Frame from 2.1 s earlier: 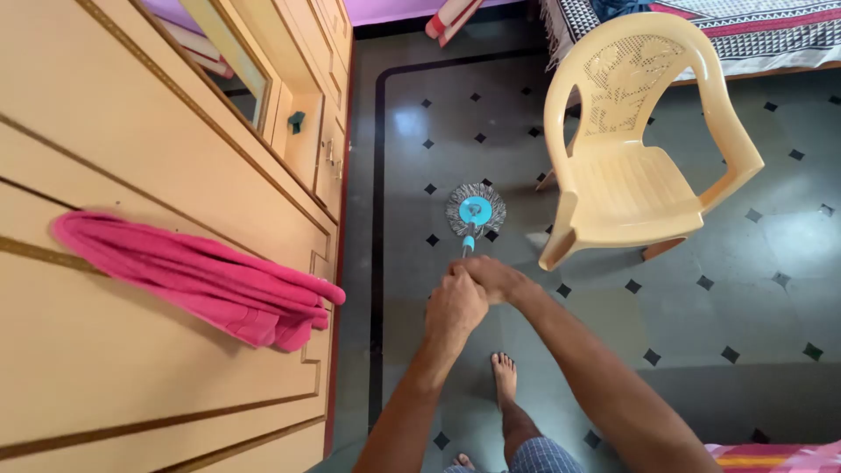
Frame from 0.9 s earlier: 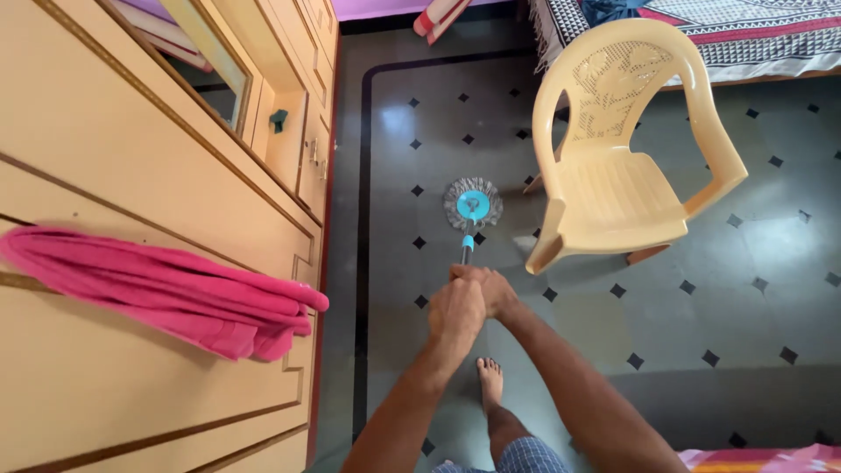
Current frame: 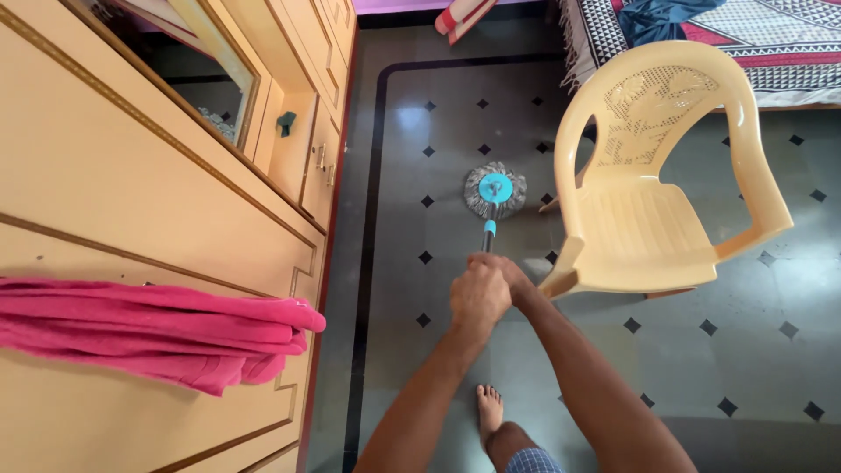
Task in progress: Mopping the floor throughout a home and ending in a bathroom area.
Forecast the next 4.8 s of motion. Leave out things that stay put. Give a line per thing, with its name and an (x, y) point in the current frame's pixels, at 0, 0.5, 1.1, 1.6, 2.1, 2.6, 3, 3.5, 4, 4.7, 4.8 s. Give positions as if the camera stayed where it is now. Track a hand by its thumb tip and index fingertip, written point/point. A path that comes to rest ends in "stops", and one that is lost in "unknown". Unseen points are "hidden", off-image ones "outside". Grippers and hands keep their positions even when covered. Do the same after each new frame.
spin mop with turquoise head and steel handle: (490, 227) (465, 301) (489, 281) (502, 233) (452, 313) (433, 338) (461, 258) (438, 288) (445, 262) (454, 256) (453, 267)
left hand: (494, 283)/(486, 279) (448, 375)/(431, 365) (480, 341)/(474, 343) (491, 296)/(482, 289) (436, 387)/(429, 372) (430, 408)/(424, 404) (470, 326)/(457, 309) (434, 338)/(428, 330) (456, 297)/(447, 298) (456, 316)/(444, 311) (455, 326)/(444, 317)
right hand: (470, 286)/(471, 269) (436, 391)/(429, 371) (463, 334)/(464, 323) (479, 309)/(477, 291) (416, 372)/(426, 368) (406, 391)/(422, 393) (466, 332)/(455, 307) (413, 354)/(412, 328) (437, 307)/(447, 291) (441, 332)/(441, 311) (439, 342)/(437, 318)

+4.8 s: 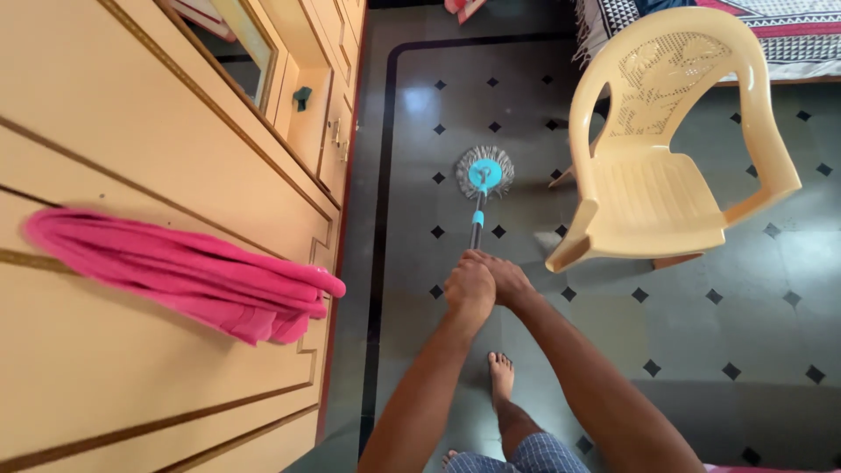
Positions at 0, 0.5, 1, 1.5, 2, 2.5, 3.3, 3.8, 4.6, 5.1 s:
spin mop with turquoise head and steel handle: (478, 218) (488, 225) (491, 205) (444, 261) (351, 335) (397, 248) (343, 335) (339, 325) (411, 249) (480, 314)
left hand: (479, 275)/(469, 268) (504, 256)/(485, 254) (497, 267)/(482, 252) (418, 318)/(407, 311) (314, 413)/(305, 411) (419, 302)/(408, 296) (346, 405)/(359, 411) (347, 405)/(341, 401) (450, 320)/(430, 302) (478, 414)/(463, 386)
right hand: (466, 287)/(464, 266) (477, 270)/(485, 253) (488, 278)/(483, 258) (413, 320)/(405, 309) (316, 426)/(302, 417) (413, 318)/(400, 301) (353, 416)/(336, 402) (348, 399)/(325, 387) (442, 318)/(423, 293) (474, 386)/(460, 365)

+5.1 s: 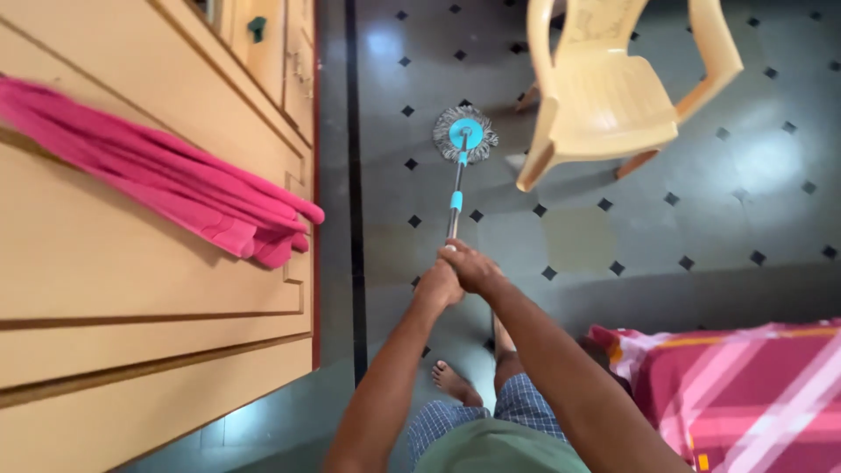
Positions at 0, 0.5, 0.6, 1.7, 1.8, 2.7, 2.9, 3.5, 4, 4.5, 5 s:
spin mop with turquoise head and steel handle: (456, 200) (475, 246) (479, 253) (485, 376) (486, 372) (552, 262) (548, 291) (579, 287) (633, 280) (556, 286) (392, 305)
left hand: (460, 285)/(445, 266) (460, 342)/(460, 339) (459, 347)/(454, 336) outside outside (553, 351)/(554, 353) (539, 386)/(537, 384) (564, 383)/(560, 382) (601, 371)/(596, 364) (494, 351)/(493, 356) (348, 407)/(348, 393)
right hand: (455, 268)/(441, 251) (463, 328)/(453, 319) (464, 332)/(456, 325) (456, 457)/(456, 450) (462, 448)/(462, 444) (540, 320)/(535, 320) (533, 355)/(527, 352) (559, 352)/(556, 350) (596, 342)/(597, 341) (505, 329)/(502, 324) (370, 372)/(369, 370)

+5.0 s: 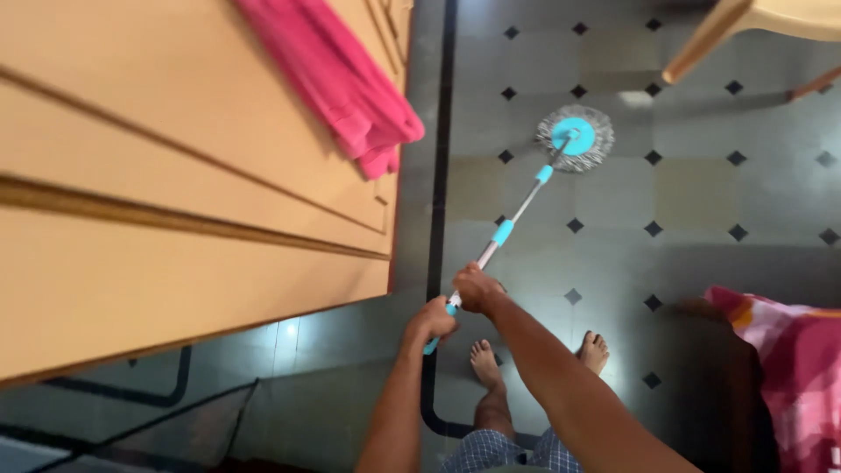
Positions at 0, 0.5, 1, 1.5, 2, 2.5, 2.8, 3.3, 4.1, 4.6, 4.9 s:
spin mop with turquoise head and steel handle: (502, 233) (457, 234) (482, 170) (505, 88) (483, 137) (457, 280) (455, 342) (470, 330) (552, 154) (690, 134) (705, 150)
left hand: (451, 326)/(450, 313) (462, 340)/(446, 326) (499, 277)/(472, 252) (527, 173)/(500, 158) (492, 222)/(470, 212) (467, 380)/(449, 363) (453, 438)/(446, 430) (482, 426)/(467, 419) (539, 241)/(529, 234) (627, 207)/(621, 201) (629, 220)/(625, 215)
right hand: (467, 298)/(466, 297) (450, 303)/(451, 292) (482, 241)/(477, 243) (517, 174)/(498, 162) (490, 209)/(471, 202) (466, 360)/(449, 349) (459, 428)/(439, 417) (476, 405)/(451, 395) (530, 222)/(529, 218) (625, 191)/(620, 184) (630, 197)/(631, 197)

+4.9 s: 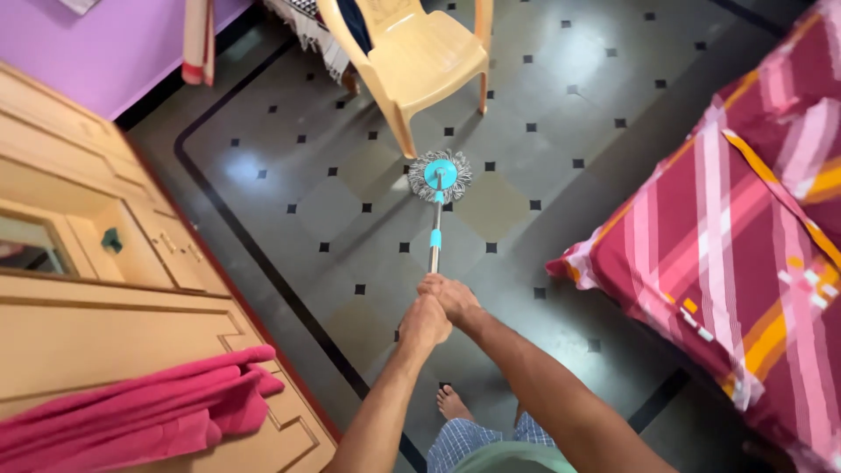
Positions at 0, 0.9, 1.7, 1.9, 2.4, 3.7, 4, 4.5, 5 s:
spin mop with turquoise head and steel handle: (435, 238) (460, 233) (470, 221) (481, 212) (486, 218) (496, 193) (467, 225) (508, 189) (484, 213)
left hand: (438, 318)/(435, 314) (443, 320)/(440, 313) (463, 300)/(451, 286) (484, 290)/(479, 284) (495, 299)/(477, 287) (494, 266)/(477, 246) (436, 304)/(431, 297) (510, 262)/(496, 251) (463, 288)/(454, 279)
right hand: (425, 301)/(427, 299) (436, 295)/(436, 294) (458, 294)/(446, 285) (469, 275)/(466, 271) (481, 290)/(480, 283) (486, 253)/(478, 239) (440, 296)/(436, 289) (509, 257)/(494, 241) (465, 289)/(458, 280)

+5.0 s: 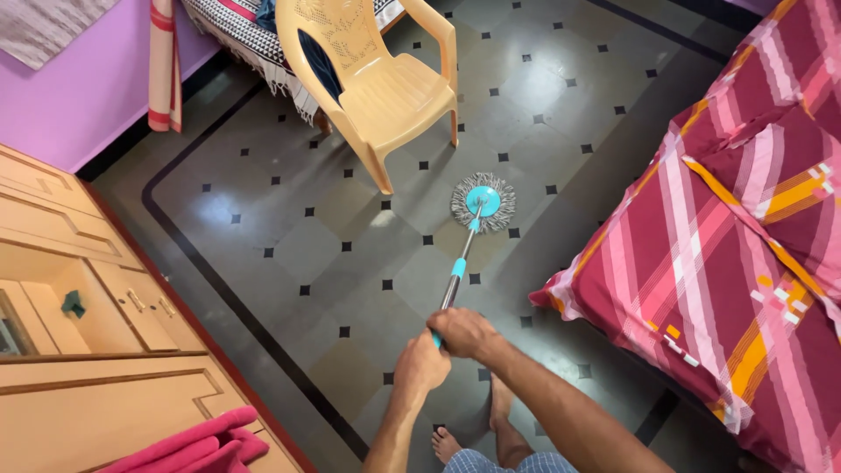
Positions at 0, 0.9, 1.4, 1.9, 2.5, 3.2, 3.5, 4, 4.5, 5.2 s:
spin mop with turquoise head and steel handle: (459, 267) (460, 287) (536, 223) (560, 231) (507, 337) outside outside outside outside outside
left hand: (443, 348)/(434, 337) (414, 371)/(415, 346) (511, 306)/(504, 288) (543, 316)/(545, 312) (478, 428)/(483, 428) outside outside outside outside outside
right hand: (446, 346)/(438, 336) (417, 361)/(415, 348) (513, 299)/(505, 280) (539, 301)/(531, 291) (482, 405)/(473, 392) outside outside outside outside outside

